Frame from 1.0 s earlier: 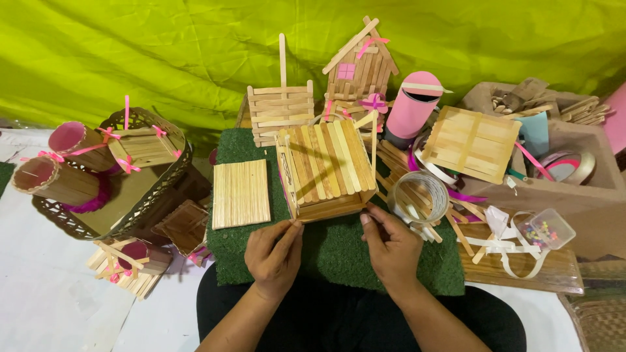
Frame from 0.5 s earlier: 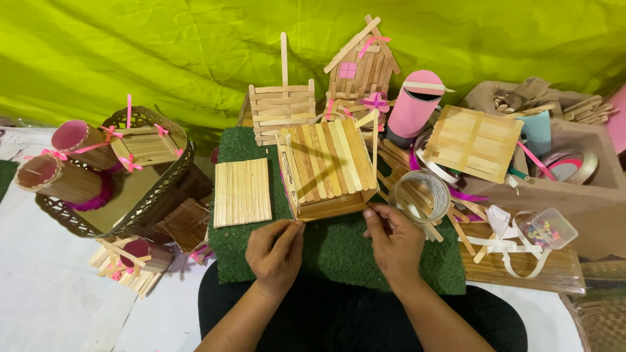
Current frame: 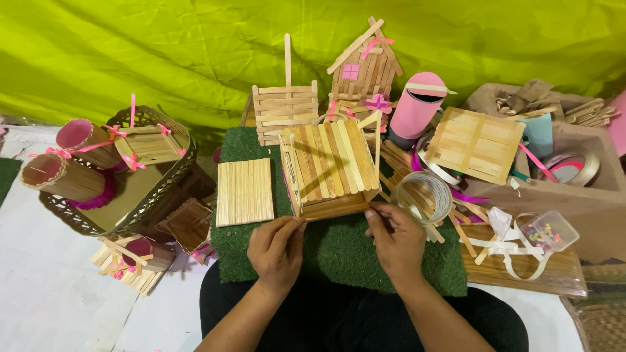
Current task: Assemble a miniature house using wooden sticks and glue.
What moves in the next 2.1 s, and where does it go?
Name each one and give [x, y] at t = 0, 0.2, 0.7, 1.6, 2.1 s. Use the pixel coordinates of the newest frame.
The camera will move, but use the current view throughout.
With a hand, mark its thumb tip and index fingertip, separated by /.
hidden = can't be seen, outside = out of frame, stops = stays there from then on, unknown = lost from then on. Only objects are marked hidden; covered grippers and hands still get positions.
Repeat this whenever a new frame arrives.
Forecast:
left hand: [304, 222]/[298, 220] [304, 221]/[298, 220] [306, 218]/[299, 219] [310, 220]/[300, 231] [323, 223]/[292, 208]

